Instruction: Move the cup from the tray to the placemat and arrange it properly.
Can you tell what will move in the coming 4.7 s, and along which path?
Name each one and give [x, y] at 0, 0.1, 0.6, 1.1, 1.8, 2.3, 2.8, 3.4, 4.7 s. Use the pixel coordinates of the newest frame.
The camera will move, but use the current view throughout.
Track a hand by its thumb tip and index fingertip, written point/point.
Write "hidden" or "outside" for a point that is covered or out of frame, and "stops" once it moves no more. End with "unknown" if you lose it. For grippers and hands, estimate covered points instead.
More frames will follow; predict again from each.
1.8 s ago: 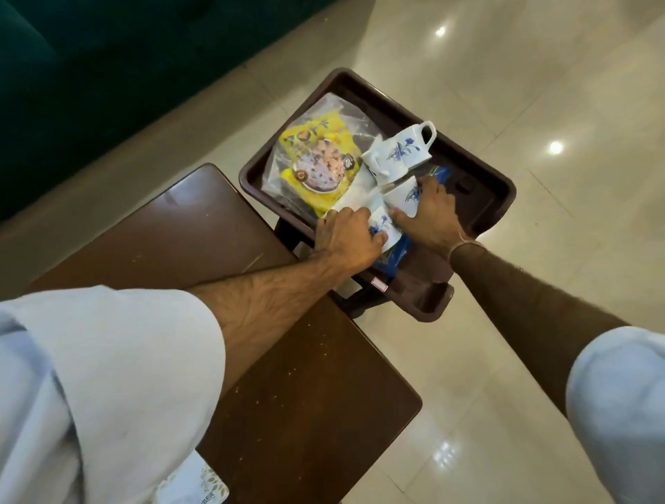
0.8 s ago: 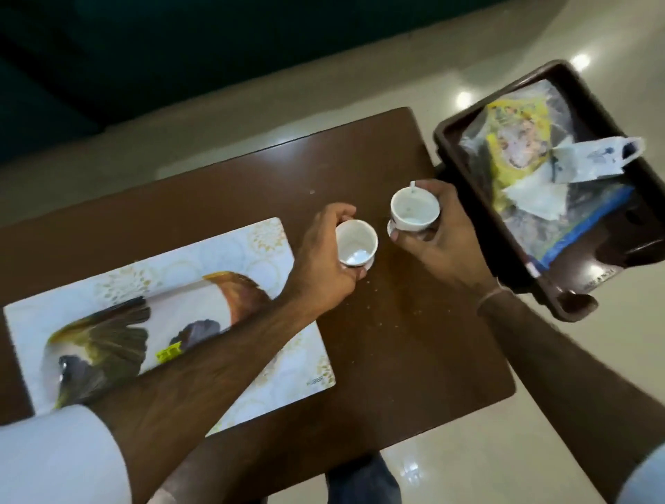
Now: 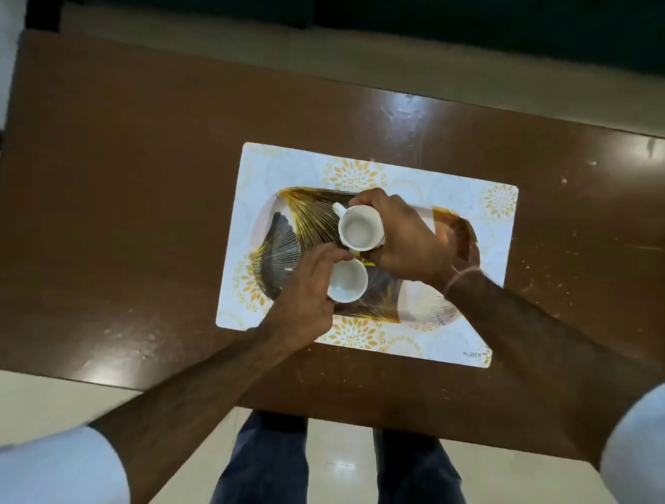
white cup with blue flowers: [361, 228] [353, 230] [348, 232] stops
white cup with blue flowers: outside outside outside outside outside outside outside [459, 286] [389, 279]
white cup with blue flowers: hidden hidden hidden hidden outside outside outside [516, 240] [400, 233]
left hand: [328, 301]/[346, 253] [327, 301]/[339, 253] [331, 298]/[315, 247] [495, 216]/[491, 181] outside outside outside [491, 297]/[440, 270] [366, 289]/[351, 258]
right hand: [359, 253]/[353, 205] [355, 252]/[343, 209] [364, 257]/[344, 195] [524, 207]/[548, 165] outside outside outside [503, 261]/[542, 220] [401, 275]/[403, 241]

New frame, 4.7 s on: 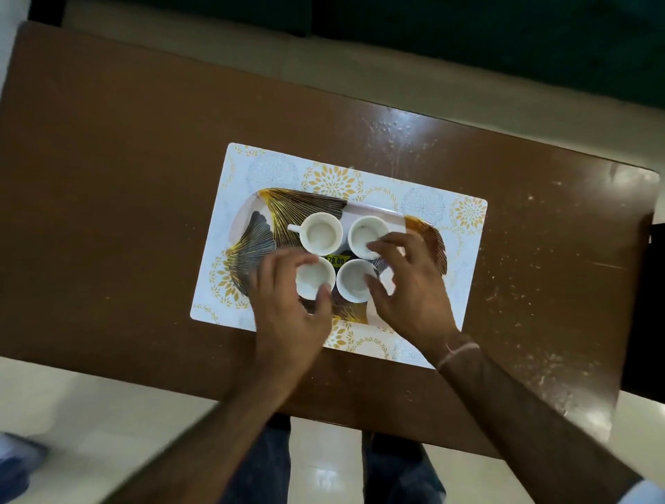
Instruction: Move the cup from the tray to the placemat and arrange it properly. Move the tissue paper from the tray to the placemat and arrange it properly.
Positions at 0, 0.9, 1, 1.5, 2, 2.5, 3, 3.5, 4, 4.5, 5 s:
white cup with blue flowers: [315, 277] [312, 278] [313, 277] [376, 297] stops
white cup with blue flowers: [369, 237] [360, 241] stops
folded white tissue paper: outside outside outside outside outside outside outside outside outside outside [560, 359]
left hand: [330, 287]/[317, 258] [308, 268]/[317, 243] [315, 270]/[317, 235] [504, 245]/[502, 220] outside outside outside outside outside outside [568, 353]/[566, 341]
right hand: [367, 277]/[371, 244] [351, 276]/[352, 252] [350, 280]/[358, 248] [526, 243]/[536, 223] outside outside outside outside outside outside [586, 345]/[574, 334]

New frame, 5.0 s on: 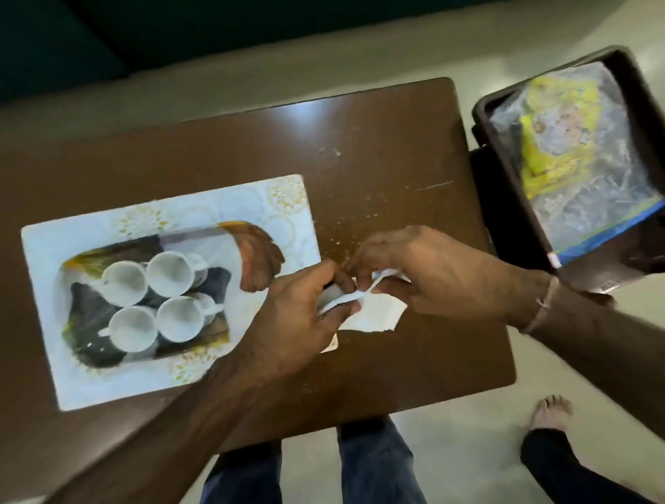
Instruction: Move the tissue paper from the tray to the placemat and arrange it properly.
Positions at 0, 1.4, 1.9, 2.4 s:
folded white tissue paper: [370, 307] [269, 319] [262, 319] [250, 321]
left hand: [361, 302]/[351, 292] [231, 338]/[228, 346] [226, 348]/[221, 354] [211, 353]/[197, 359]
right hand: [374, 286]/[355, 282] [259, 289]/[268, 268] [249, 291]/[241, 271] [251, 322]/[240, 289]

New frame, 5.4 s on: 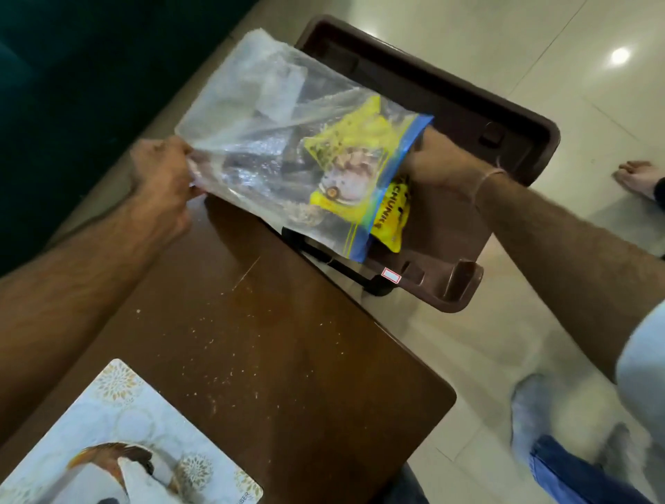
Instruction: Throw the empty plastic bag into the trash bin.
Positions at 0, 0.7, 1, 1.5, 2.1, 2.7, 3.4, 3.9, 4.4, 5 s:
clear zip bag with blue seal: [296, 146] [179, 149] [31, 164] hidden hidden hidden hidden outside outside outside
yellow soya chunks packet: [362, 194] [405, 196] [387, 219] stops
yellow soya chunks packet: [351, 140] [400, 144] [380, 152] stops
left hand: [192, 150]/[189, 147] [168, 164]/[167, 152] [38, 185]/[70, 128] outside unknown
right hand: [384, 173]/[378, 156] [416, 182]/[431, 158] [361, 101]/[389, 58] unknown

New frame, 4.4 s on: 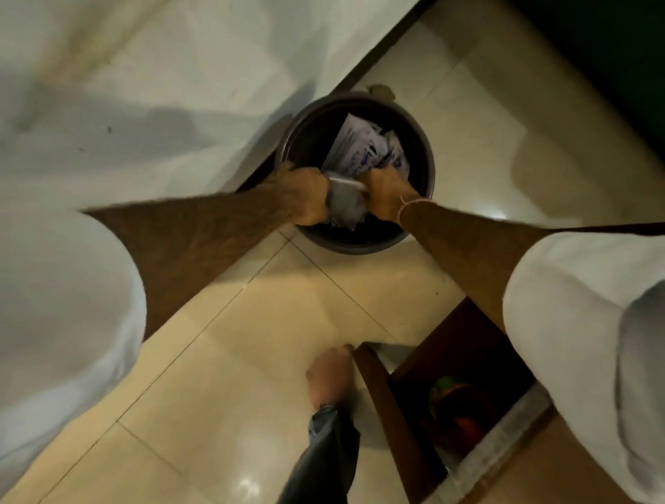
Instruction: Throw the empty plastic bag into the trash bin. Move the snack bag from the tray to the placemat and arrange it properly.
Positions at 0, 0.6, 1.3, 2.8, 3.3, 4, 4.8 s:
clear zip bag with blue seal: [346, 201] [344, 205] [522, 215] hidden hidden hidden hidden
left hand: [326, 201]/[319, 188] [359, 345]/[357, 326] outside unknown
right hand: [366, 196]/[364, 191] [355, 205]/[360, 188] outside unknown

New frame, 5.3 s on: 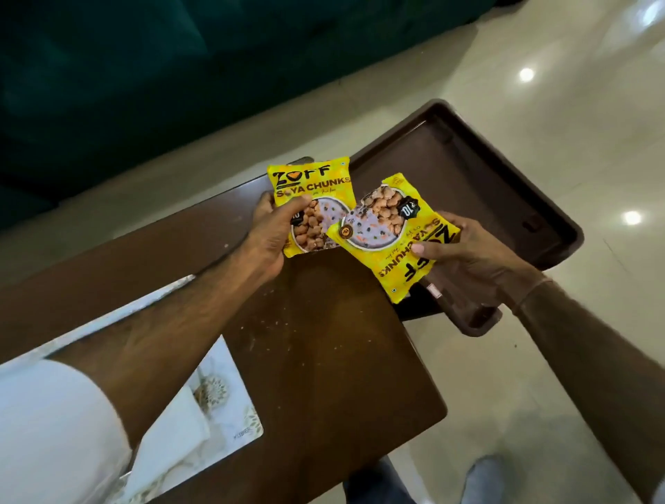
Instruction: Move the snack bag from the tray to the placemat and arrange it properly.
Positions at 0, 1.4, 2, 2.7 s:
yellow soya chunks packet: [393, 235] [150, 423] [132, 422] [144, 409]
yellow soya chunks packet: [313, 203] outside outside outside
left hand: [313, 199]/[300, 195] outside outside outside
right hand: [414, 252]/[405, 231] [128, 408]/[144, 379] [127, 429]/[122, 392] [121, 421]/[122, 379]

